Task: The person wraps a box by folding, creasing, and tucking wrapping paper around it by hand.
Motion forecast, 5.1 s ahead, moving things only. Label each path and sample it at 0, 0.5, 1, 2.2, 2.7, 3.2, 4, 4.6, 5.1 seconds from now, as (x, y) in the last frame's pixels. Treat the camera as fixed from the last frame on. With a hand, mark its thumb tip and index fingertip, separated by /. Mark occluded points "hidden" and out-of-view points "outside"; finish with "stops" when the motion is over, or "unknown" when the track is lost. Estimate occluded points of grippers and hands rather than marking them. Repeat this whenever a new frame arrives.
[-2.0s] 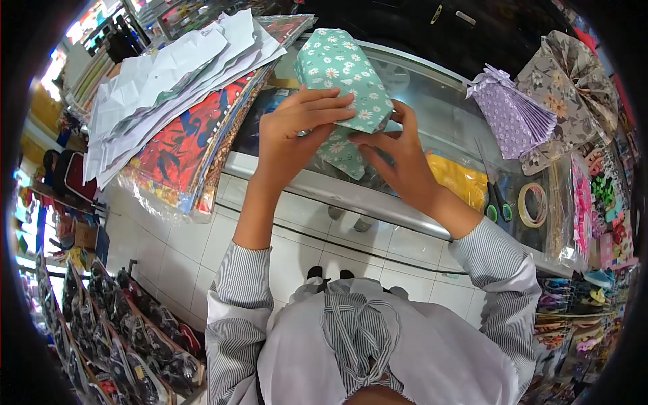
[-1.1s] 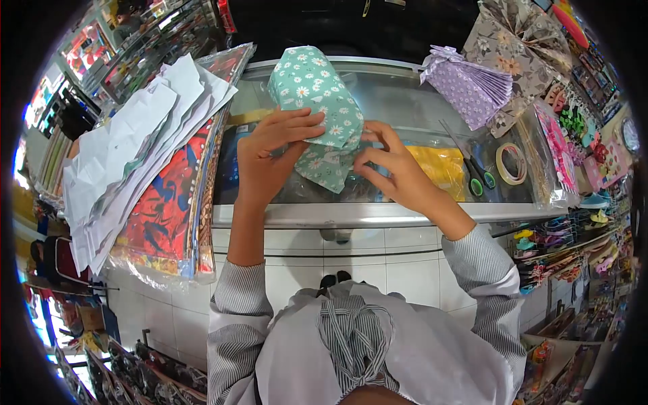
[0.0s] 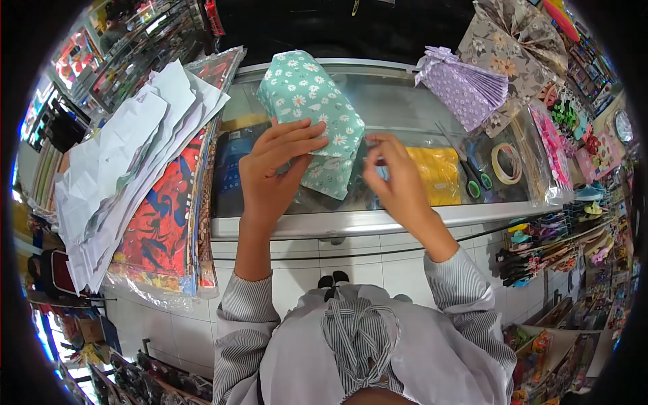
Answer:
box wrapped in green daisy-print paper: (315, 117) (349, 121) (365, 119) (368, 120) (365, 115) (361, 118) stops
left hand: (307, 154)/(322, 138) (335, 158)/(351, 145) (351, 159)/(366, 146) (347, 156)/(365, 134) (347, 161)/(368, 151) (374, 162)/(366, 130) (361, 161)/(358, 132) (362, 161)/(361, 133) (363, 157)/(371, 123)
right hand: (365, 170)/(370, 166) (413, 165)/(418, 143) (547, 121)/(548, 120) (561, 105)/(554, 97) (404, 170)/(398, 150) (391, 165)/(389, 152) (528, 84)/(524, 80) (535, 81)/(530, 77) (493, 166)/(498, 131)

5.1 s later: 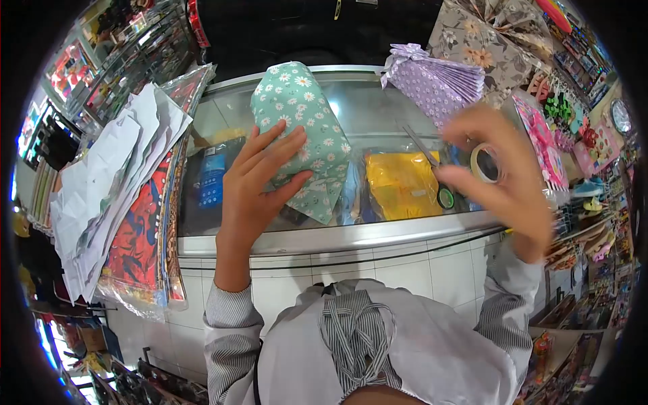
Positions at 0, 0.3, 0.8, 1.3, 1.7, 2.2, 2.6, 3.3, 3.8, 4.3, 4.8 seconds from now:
box wrapped in green daisy-print paper: (301, 137) (297, 140) (292, 147) (251, 149) (265, 141) (271, 144) (271, 147) (250, 162) stops
left hand: (305, 174)/(306, 139) (305, 174)/(305, 140) (307, 167)/(324, 129) (244, 194)/(225, 145) (263, 188)/(239, 144) (280, 189)/(245, 150) (282, 204)/(241, 171) (263, 215)/(252, 203) (269, 226)/(278, 220) (268, 234)/(275, 228) (281, 236)/(283, 228)
right hand: (442, 178)/(448, 133) (324, 167)/(313, 132) (324, 166)/(319, 130) (314, 209)/(305, 165) (291, 182)/(307, 141) (293, 186)/(298, 135) (292, 213)/(279, 181) (281, 211)/(281, 202) (286, 199)/(259, 187) (283, 197)/(259, 188) (300, 191)/(278, 177)

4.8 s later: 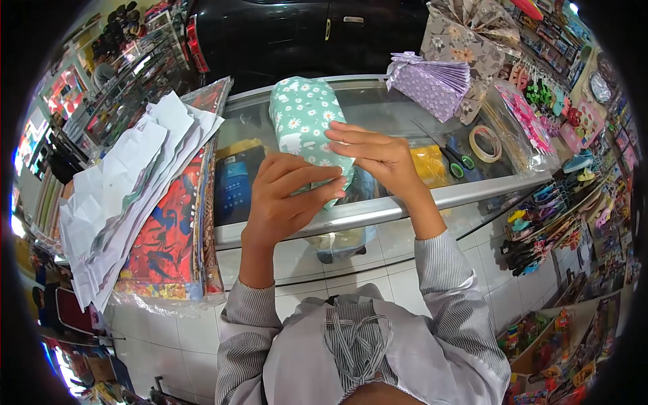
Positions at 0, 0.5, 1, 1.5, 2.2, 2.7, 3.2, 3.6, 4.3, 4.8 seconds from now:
left hand: (336, 197)/(341, 184) (321, 194)/(312, 184) (332, 195)/(322, 187) (333, 190)/(324, 186) (328, 187)/(327, 186) (329, 182)/(321, 173) (319, 171)/(326, 157) (310, 166)/(325, 153) (304, 174)/(324, 165) (298, 165)/(290, 131)
right hand: (348, 159)/(331, 146) (334, 181)/(321, 159) (333, 188)/(329, 168) (341, 186)/(328, 166) (339, 187)/(326, 172) (332, 188)/(330, 179) (336, 178)/(335, 169) (340, 180)/(335, 169) (344, 169)/(337, 165) (325, 168)/(342, 123)

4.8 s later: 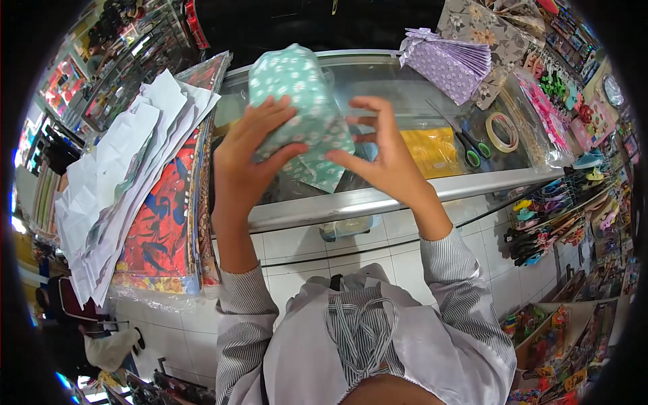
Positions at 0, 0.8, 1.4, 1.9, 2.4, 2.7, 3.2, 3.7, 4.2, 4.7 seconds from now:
box wrapped in green daisy-print paper: (300, 111) (306, 115) (313, 93) (328, 85) (344, 116) (340, 109) (340, 103) stops
left hand: (301, 147)/(293, 109) (311, 159)/(278, 108) (298, 113)/(280, 93) (322, 138)/(284, 83) (332, 140)/(295, 84) (322, 153)/(308, 107) (334, 127)/(329, 82) (332, 128)/(340, 96) (334, 131)/(340, 98) (333, 132)/(353, 119)
right hand: (333, 151)/(353, 101) (348, 163)/(333, 127) (336, 146)/(350, 83) (369, 106)/(368, 74) (378, 124)/(395, 75) (370, 160)/(370, 114) (356, 126)/(358, 98) (358, 130)/(359, 107) (357, 146)/(360, 120) (356, 162)/(362, 150)

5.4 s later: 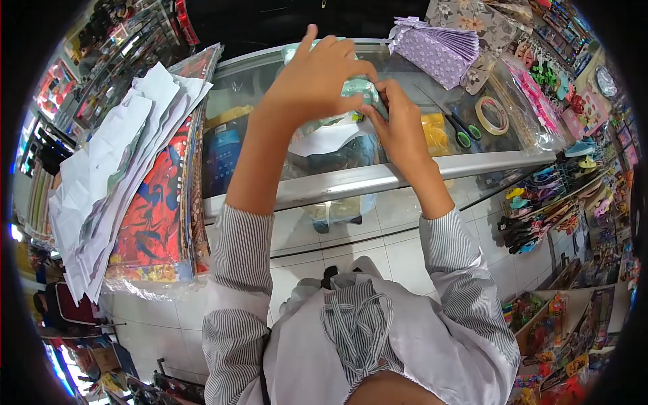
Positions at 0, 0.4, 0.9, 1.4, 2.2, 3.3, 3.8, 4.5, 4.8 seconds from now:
box wrapped in green daisy-print paper: (329, 96) (328, 99) (327, 100) (328, 95) (328, 96) (329, 97) (328, 98) (328, 94) (314, 93)
left hand: (352, 94)/(369, 75) (360, 95)/(365, 90) (362, 84)/(364, 79) (365, 87)/(366, 86) (365, 88)/(363, 86) (369, 84)/(362, 83) (368, 87)/(361, 82) (366, 86)/(363, 81) (337, 76)/(338, 70)
right hand: (360, 109)/(376, 95) (363, 112)/(376, 112) (371, 116)/(379, 101) (364, 107)/(375, 109) (367, 104)/(379, 114) (367, 112)/(377, 109) (356, 114)/(375, 78) (351, 132)/(374, 79) (355, 117)/(366, 70)

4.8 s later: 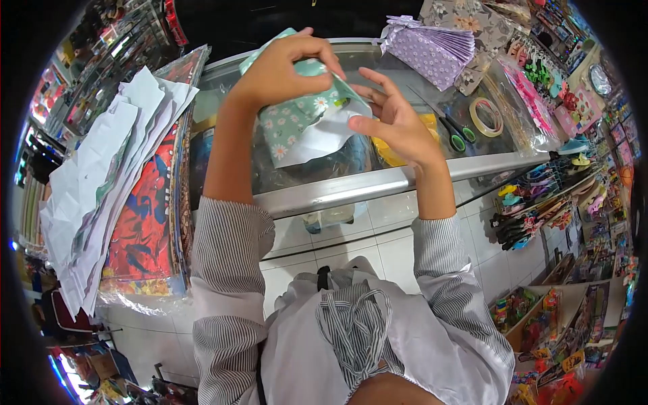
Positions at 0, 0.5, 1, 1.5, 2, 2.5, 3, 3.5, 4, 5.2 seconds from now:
box wrapped in green daisy-print paper: (304, 98) (266, 104) (262, 104) (261, 106) (265, 106) (302, 87) (343, 86) stops
left hand: (327, 80)/(328, 74) (249, 125)/(256, 91) (246, 133)/(262, 105) (250, 130)/(259, 101) (255, 129)/(259, 100) (319, 105)/(306, 55) (321, 92)/(311, 84) (324, 102)/(312, 95) (321, 104)/(308, 104) (306, 114)/(290, 126)
right hand: (347, 125)/(358, 73) (308, 85)/(284, 72) (299, 104)/(280, 83) (306, 130)/(297, 89) (312, 143)/(338, 85) (334, 90)/(309, 68) (378, 121)/(373, 83) (358, 102)/(356, 86) (361, 102)/(341, 95) (352, 101)/(332, 72)

